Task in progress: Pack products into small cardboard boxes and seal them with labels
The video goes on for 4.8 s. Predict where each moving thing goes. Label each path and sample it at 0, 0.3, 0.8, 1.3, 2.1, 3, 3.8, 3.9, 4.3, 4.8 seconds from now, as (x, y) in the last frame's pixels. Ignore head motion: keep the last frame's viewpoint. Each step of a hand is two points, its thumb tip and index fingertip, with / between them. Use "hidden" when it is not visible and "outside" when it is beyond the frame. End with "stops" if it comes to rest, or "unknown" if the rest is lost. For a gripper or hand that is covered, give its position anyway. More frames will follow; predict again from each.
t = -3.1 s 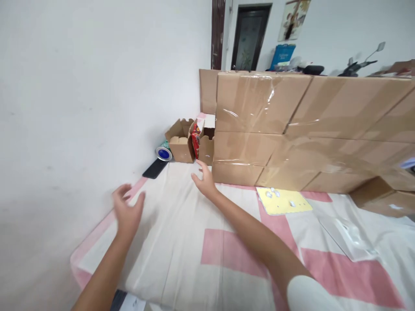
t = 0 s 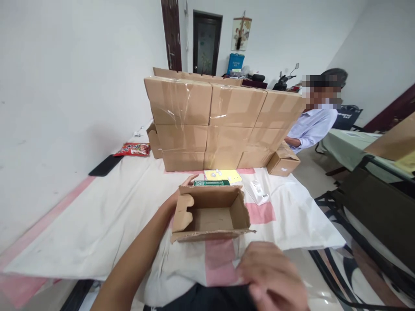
small cardboard box: (210, 213) (210, 221) (216, 212) (214, 221) (214, 220) (213, 214) (209, 210) (210, 211) (212, 213) (209, 209)
green cylindrical can: hidden (210, 184) (201, 177) (218, 193) (220, 215) (221, 213) (212, 203) (212, 203) hidden hidden
right hand: (242, 282)/(229, 278) (241, 222)/(235, 215) (270, 215)/(256, 218) (264, 224)/(251, 227) (255, 233)/(250, 227) (255, 232)/(257, 220) (237, 217)/(246, 197) (237, 216)/(245, 196) (237, 215)/(242, 197) (269, 202)/(268, 197)

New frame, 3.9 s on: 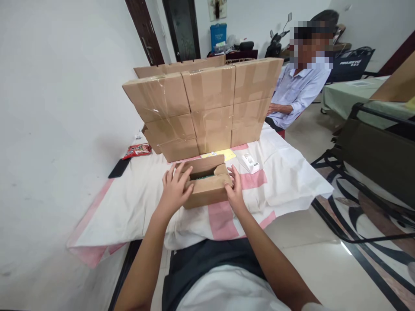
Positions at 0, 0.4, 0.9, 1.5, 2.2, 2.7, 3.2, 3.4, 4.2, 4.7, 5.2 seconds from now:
left hand: (191, 184)/(193, 169) (198, 188)/(198, 178) (202, 192)/(199, 180) (202, 191)/(197, 179) (202, 192)/(197, 181) (201, 192)/(197, 182) (249, 193)/(254, 181) (251, 180)/(248, 167) (254, 169)/(248, 155) stops
right hand: (226, 182)/(231, 166) (226, 182)/(230, 167) (257, 168)/(257, 164) (258, 165)/(253, 166) (254, 161)/(253, 164) (254, 163)/(254, 166) (254, 164)/(253, 167) (255, 163)/(253, 166) (253, 164)/(255, 169) (254, 165)/(255, 170) unknown

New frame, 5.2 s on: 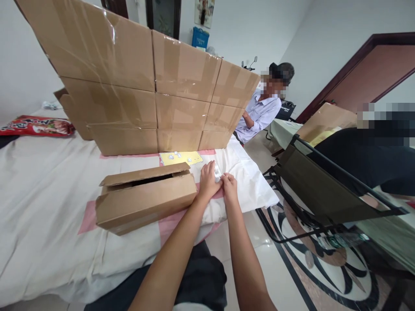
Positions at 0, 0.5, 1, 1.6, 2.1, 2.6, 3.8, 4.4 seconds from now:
left hand: (220, 178)/(216, 161) (221, 179)/(217, 163) (222, 179)/(217, 163) (219, 180)/(218, 164) (220, 180)/(218, 165) (222, 180)/(218, 165) (222, 183)/(225, 184) (221, 183)/(224, 183)

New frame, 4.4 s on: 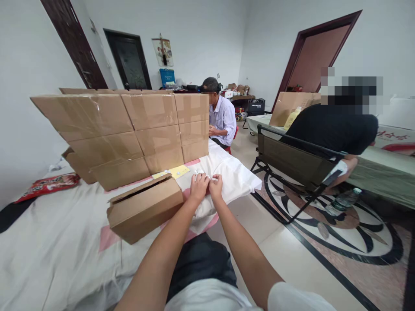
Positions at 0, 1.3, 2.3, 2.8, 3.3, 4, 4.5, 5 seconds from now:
right hand: (211, 182)/(214, 178) (216, 172)/(218, 173) (212, 175)/(211, 176) (215, 174)/(212, 174) (214, 175)/(215, 177) (210, 182)/(217, 187) (210, 185)/(216, 189) (210, 186)/(217, 190)

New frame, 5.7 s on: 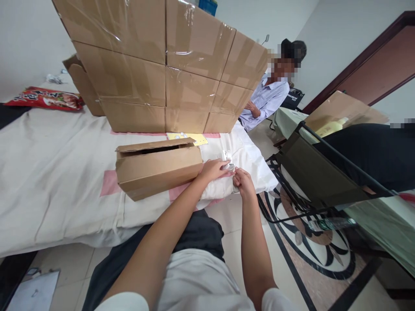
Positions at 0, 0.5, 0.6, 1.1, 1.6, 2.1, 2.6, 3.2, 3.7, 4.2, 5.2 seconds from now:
white tape dispenser: (228, 162) (228, 163) (228, 162) (228, 161) (229, 162) (222, 156) (223, 158) (223, 159) (222, 158) (220, 155) (219, 154)
left hand: (229, 170)/(230, 162) (228, 169)/(231, 162) (228, 169)/(230, 162) (228, 169)/(231, 161) (228, 171)/(230, 162) (224, 166)/(225, 159) (224, 167)/(224, 161) (224, 167)/(223, 159) (222, 164)/(222, 155) (245, 165)/(238, 162) (248, 166)/(238, 166)
right hand: (235, 167)/(239, 175) (233, 170)/(237, 178) (233, 171)/(236, 179) (233, 173)/(234, 181) (234, 174)/(235, 183) (230, 172)/(232, 179) (230, 173)/(232, 179) (231, 174)/(232, 180) (230, 177)/(229, 182) (230, 175)/(225, 180) (230, 178)/(227, 183)

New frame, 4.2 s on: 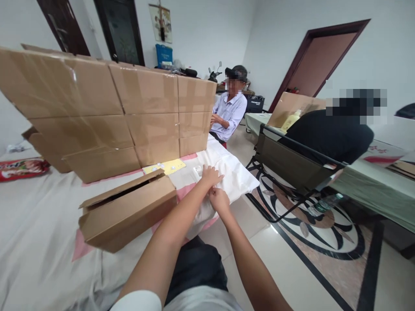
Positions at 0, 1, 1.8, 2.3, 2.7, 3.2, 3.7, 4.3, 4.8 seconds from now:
strip of clear tape: hidden hidden (212, 187) (222, 205) (223, 185) (195, 185) (176, 200) (153, 211) (155, 222)
left hand: (223, 175)/(218, 174) (226, 176)/(218, 178) (225, 175)/(217, 179) (226, 175)/(218, 179) (222, 175)/(223, 178) (189, 184)/(202, 183) (177, 203)/(183, 195) (144, 204)/(130, 207) outside
right hand: (212, 190)/(209, 196) (212, 192)/(210, 199) (212, 191)/(214, 198) (227, 203)/(228, 213) (230, 182)/(227, 194) (198, 183)/(199, 197) (176, 198)/(178, 211) (152, 218)/(167, 231) (154, 227)/(177, 229)

